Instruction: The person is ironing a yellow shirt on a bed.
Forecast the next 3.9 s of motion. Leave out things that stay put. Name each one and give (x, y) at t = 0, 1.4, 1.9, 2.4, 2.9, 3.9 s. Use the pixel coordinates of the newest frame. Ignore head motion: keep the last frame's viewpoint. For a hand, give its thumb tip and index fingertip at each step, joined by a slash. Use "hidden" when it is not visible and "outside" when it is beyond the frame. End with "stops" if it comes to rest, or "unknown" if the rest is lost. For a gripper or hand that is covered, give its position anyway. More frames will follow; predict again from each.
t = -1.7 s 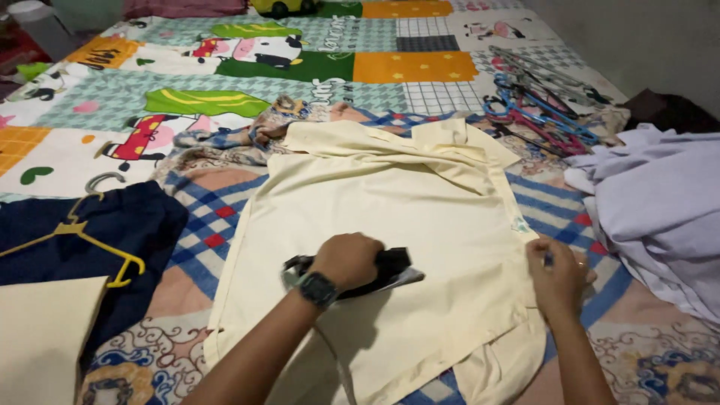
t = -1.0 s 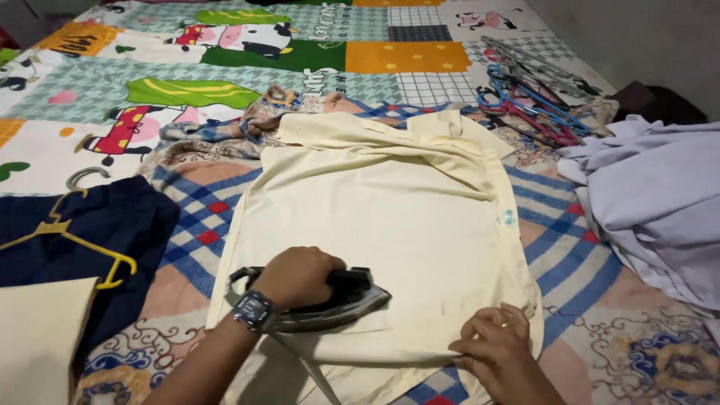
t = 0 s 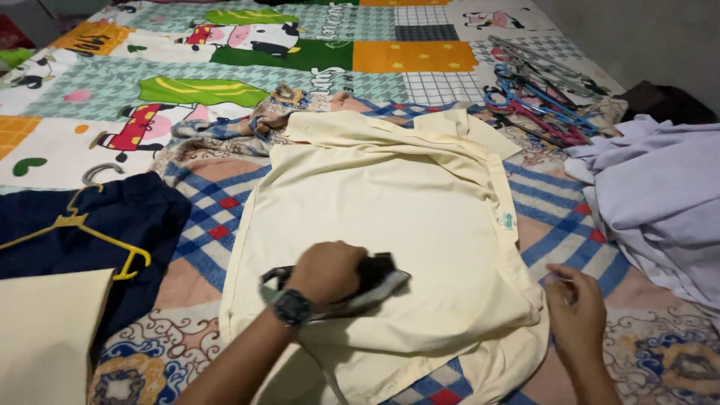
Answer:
black electric iron: (349, 287) (264, 250) (351, 231) (439, 210) (394, 207) (305, 255)
left hand: (355, 272)/(358, 269) (263, 222)/(263, 217) (354, 207)/(358, 206) (446, 189)/(446, 189) (402, 184)/(401, 185) (300, 238)/(310, 226)
right hand: (547, 282)/(551, 269) (511, 248)/(505, 250) stops

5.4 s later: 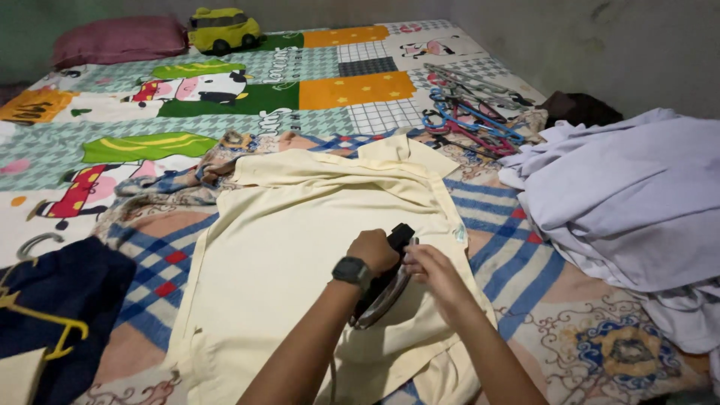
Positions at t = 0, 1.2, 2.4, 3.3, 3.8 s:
black electric iron: (385, 276) (590, 246) (595, 272) stops
pale yellow long-sleeved shirt: (332, 270) (332, 270) (314, 267) (287, 283) (196, 299)
left hand: (393, 251)/(382, 248) (347, 277)/(345, 275) (468, 254)/(447, 241) (258, 166)/(264, 159) outside
right hand: (421, 250)/(413, 252) (677, 240)/(638, 247) (628, 313)/(628, 309) (402, 387)/(403, 373) (349, 319)/(345, 308)

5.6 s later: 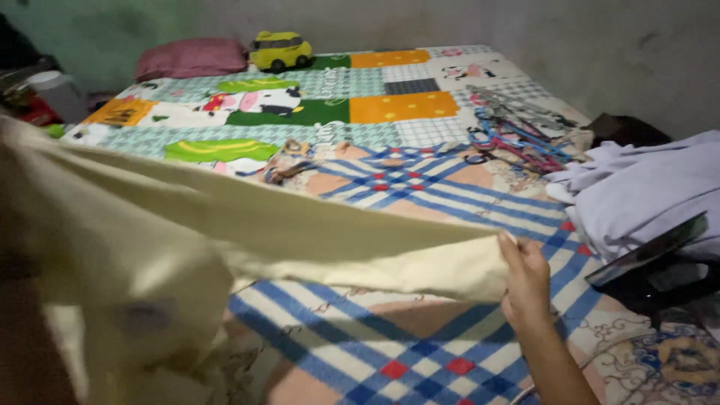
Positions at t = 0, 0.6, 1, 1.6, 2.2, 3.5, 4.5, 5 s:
black electric iron: (658, 273) (658, 273) (658, 273) (658, 273) (658, 273) (570, 247) (371, 241) (369, 264)
pale yellow long-sleeved shirt: (191, 253) (278, 276) (263, 279) stops
left hand: (60, 158)/(66, 161) (303, 244)/(299, 233) (327, 284)/(339, 268) (421, 272)/(416, 247) (375, 237)/(362, 213) (320, 257)/(304, 242) (317, 261)/(303, 247) (316, 260)/(303, 248)
right hand: (506, 237)/(505, 240) (522, 287)/(529, 286) (508, 309)/(515, 287) (454, 300)/(468, 270) (506, 300)/(540, 293) (587, 234)/(606, 240) (366, 214)/(376, 215) (361, 242)/(367, 244)

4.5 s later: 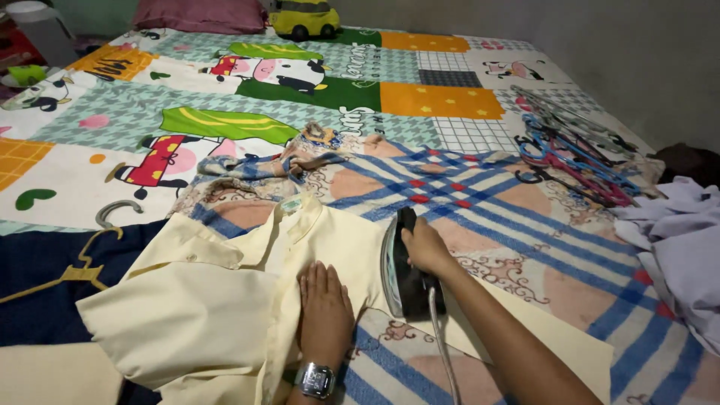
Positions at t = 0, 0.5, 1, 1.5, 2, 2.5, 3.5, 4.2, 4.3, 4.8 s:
black electric iron: (409, 268) (414, 308) (397, 268) (419, 289) (426, 303) (422, 268) (475, 310) (556, 381) (552, 367) (565, 350)
left hand: (344, 288)/(328, 267) (343, 287)/(327, 268) (343, 286)/(329, 265) (339, 286)/(326, 267) (360, 292)/(353, 272) (367, 292)/(359, 273) (371, 298)/(365, 273) stops
right hand: (403, 231)/(413, 232) (401, 271)/(405, 271) (394, 229)/(405, 231) (407, 245)/(420, 243) (413, 262)/(424, 261) (413, 230)/(428, 227) (459, 267)/(473, 265) (544, 325)/(560, 326) (537, 316)/(553, 317) (547, 294)/(565, 293)

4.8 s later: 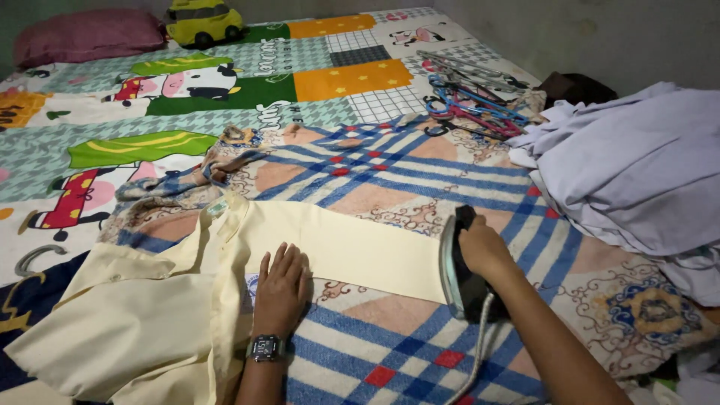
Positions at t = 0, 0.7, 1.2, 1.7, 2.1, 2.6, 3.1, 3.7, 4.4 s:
black electric iron: (468, 267) (504, 269) (491, 311) (417, 258) (415, 270) (378, 271) (338, 227) (364, 264) (491, 284)
right hand: (463, 229)/(478, 226) (505, 230)/(519, 234) (480, 273)/(480, 269) (407, 228)/(410, 224) (402, 238)/(407, 232) (366, 246)/(368, 242) (328, 197)/(335, 198) (353, 231)/(364, 221) (486, 245)/(500, 241)

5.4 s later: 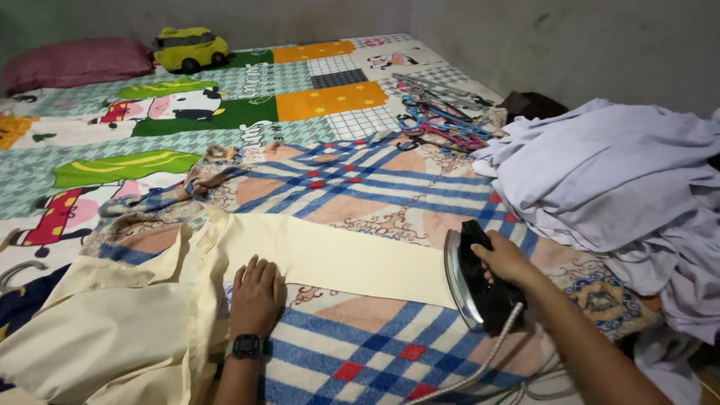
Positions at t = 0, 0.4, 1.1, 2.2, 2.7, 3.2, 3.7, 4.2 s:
black electric iron: (480, 279) (538, 227) (592, 237) (573, 250) stops
pale yellow long-sleeved shirt: (186, 304) (186, 304) (186, 304) (199, 313) (199, 313) (256, 318) (298, 309) (305, 248)
left hand: (279, 277)/(272, 265) (276, 279)/(270, 266) (274, 279)/(267, 266) (214, 249)/(191, 247) (310, 261)/(311, 257) (243, 296)/(216, 275) (260, 282)/(255, 276) (229, 178)/(230, 188)
right hand: (477, 247)/(487, 247) (544, 227)/(545, 213) (610, 243)/(619, 235) (368, 318)/(360, 301) (310, 266)/(308, 257) (371, 271)/(366, 261) (439, 238)/(433, 225) (443, 161)/(434, 175)

